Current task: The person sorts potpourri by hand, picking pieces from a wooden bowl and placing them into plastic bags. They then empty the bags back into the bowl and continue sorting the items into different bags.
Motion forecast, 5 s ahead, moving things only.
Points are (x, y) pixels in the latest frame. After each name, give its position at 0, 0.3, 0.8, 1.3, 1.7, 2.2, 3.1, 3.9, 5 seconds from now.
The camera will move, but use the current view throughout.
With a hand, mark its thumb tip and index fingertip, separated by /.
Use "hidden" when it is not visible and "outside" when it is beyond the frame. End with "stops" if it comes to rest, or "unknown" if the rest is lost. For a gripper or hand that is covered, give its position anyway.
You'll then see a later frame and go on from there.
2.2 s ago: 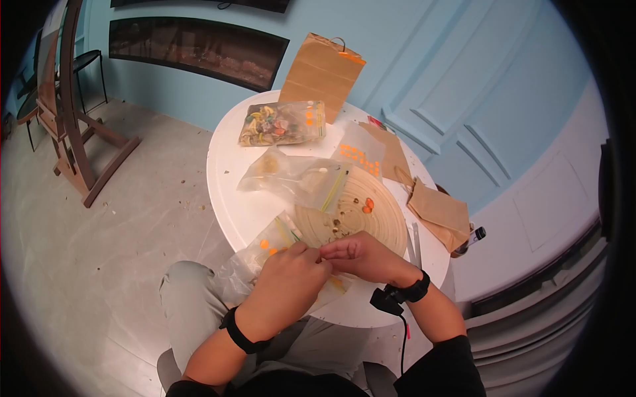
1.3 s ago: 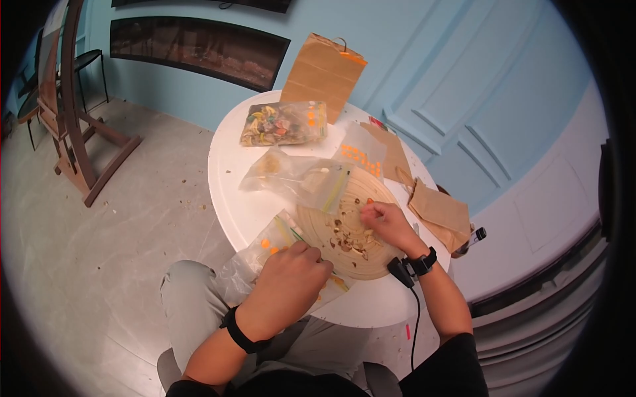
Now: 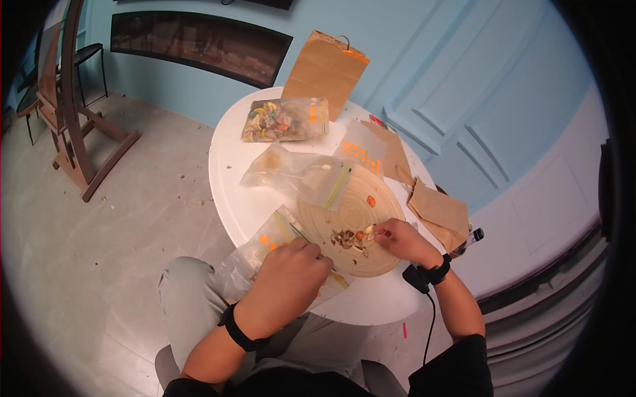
right hand: (379, 239)/(377, 232) (364, 242)/(362, 236) (359, 237)/(356, 233) (339, 254)/(330, 251) (369, 254)/(370, 249) (379, 225)/(377, 220) (370, 239)/(370, 235) (346, 234)/(344, 229) (348, 231)/(343, 229)

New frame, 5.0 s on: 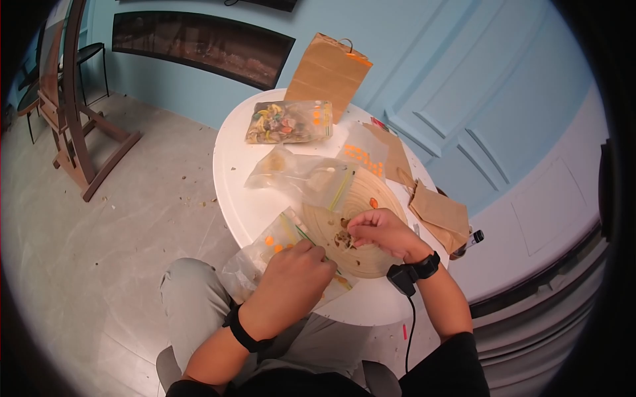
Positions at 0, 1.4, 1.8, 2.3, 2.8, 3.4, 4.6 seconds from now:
zip bag with orange dots and brown potpourri bits: (269, 255) (268, 254) (269, 255) (269, 255) (270, 256) (268, 255) (284, 257)
right hand: (351, 232)/(347, 231) (356, 232)/(351, 223) (354, 226)/(354, 221) (357, 228)/(353, 226) (364, 217)/(362, 220) (339, 214)/(339, 208) (341, 246)/(340, 237)

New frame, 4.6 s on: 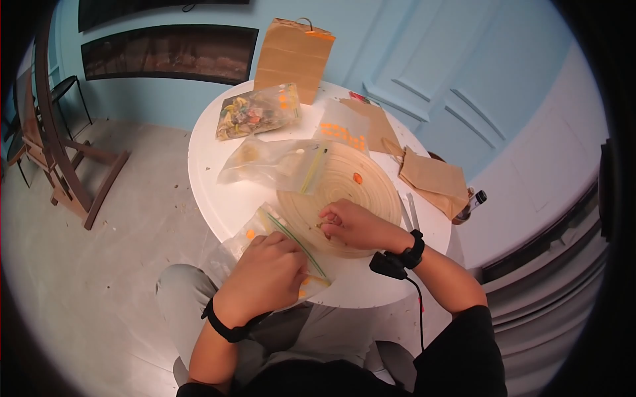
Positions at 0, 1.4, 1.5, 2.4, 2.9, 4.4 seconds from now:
left hand: (299, 274)/(298, 270) (304, 267)/(306, 259) (303, 266)/(305, 259) stops
right hand: (324, 229)/(324, 219) (312, 246)/(304, 241) (324, 229)/(319, 221) (314, 243)/(310, 239) (323, 227)/(327, 221) (336, 234)/(335, 231)

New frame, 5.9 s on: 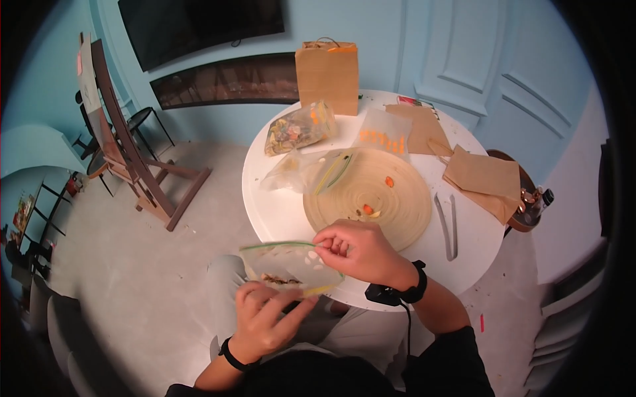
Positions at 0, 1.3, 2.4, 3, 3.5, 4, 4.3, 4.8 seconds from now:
zip bag with orange dots and brown potpourri bits: (288, 270) (350, 215) (400, 121) (453, 137) (447, 153) (449, 165) (448, 168) (452, 169)
left hand: (295, 308)/(308, 295) (315, 239)/(309, 221) (369, 145)/(371, 144) (380, 177)/(384, 167) (389, 195)/(397, 185) (390, 205)/(398, 194) (393, 212)/(401, 203) (343, 148)/(344, 143)
right hand: (319, 251)/(317, 241) (391, 193)/(381, 185) (409, 167)/(408, 160) (438, 166)/(444, 161) (430, 184)/(439, 186) (432, 182)/(443, 191) (436, 173)/(446, 193) (427, 170)/(431, 186)

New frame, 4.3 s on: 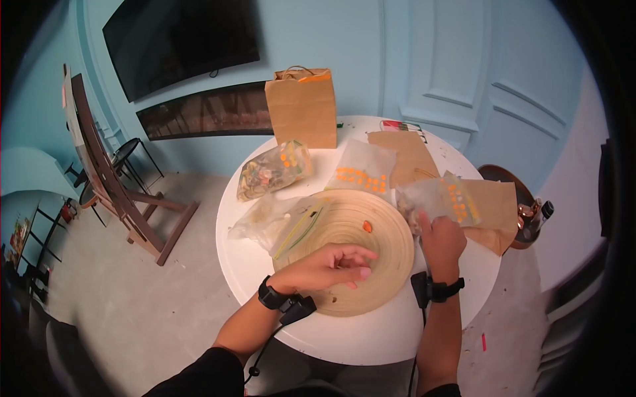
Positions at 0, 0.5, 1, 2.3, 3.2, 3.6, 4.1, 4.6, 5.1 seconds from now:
zip bag full of colorful potpourri: (274, 170) (274, 170) (285, 166) (328, 248) (325, 262) (327, 264) (316, 275) (315, 280) (329, 300)
left hand: (365, 273)/(377, 259) (305, 208)/(308, 198) (284, 169)/(276, 150) (292, 203)/(304, 210) (327, 222)/(343, 234) (316, 238)/(332, 243) (298, 268)/(316, 252) (287, 286)/(313, 245) (306, 303)/(321, 255)
right hand: (421, 215)/(433, 234) (409, 215)/(415, 230) (403, 219)/(410, 232) (368, 264)/(393, 214) (360, 278)/(381, 250) (360, 276)/(378, 242) (396, 227)/(393, 231) (380, 226)/(378, 246) (373, 259)/(366, 265)

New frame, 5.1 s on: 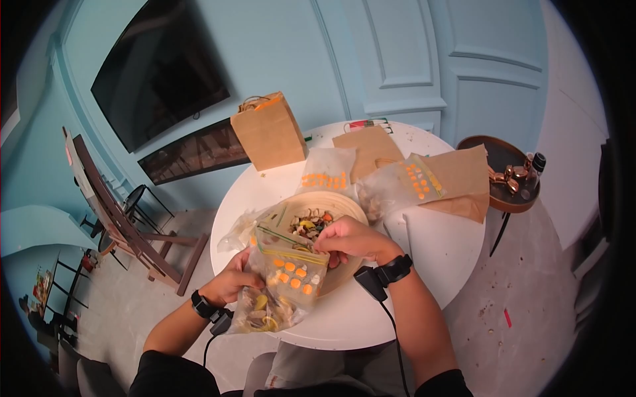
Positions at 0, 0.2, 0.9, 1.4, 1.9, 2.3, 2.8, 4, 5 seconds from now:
zip bag full of colorful potpourri: (278, 283) (283, 289) (226, 285) (216, 173) (251, 178) stops
nearly empty clear zip bag with pale pieces: (245, 227) (245, 227) (245, 227) (245, 227) (245, 227) (245, 227) (250, 225) (223, 222) (196, 231)
left hand: (263, 287)/(275, 248) (273, 297)/(282, 254) (215, 281)/(215, 243) (208, 164)/(208, 157) (240, 180)/(231, 173) (243, 188)/(236, 178) (245, 236)/(242, 220) (236, 238)/(225, 219) (224, 245)/(220, 226)
right hand: (315, 245)/(315, 252) (313, 238)/(310, 245) (327, 210)/(324, 217) (342, 196)/(341, 203) (344, 196)/(342, 203) (341, 197)/(340, 204) (319, 223)/(322, 226) (320, 237)/(324, 233) (285, 242)/(285, 230)

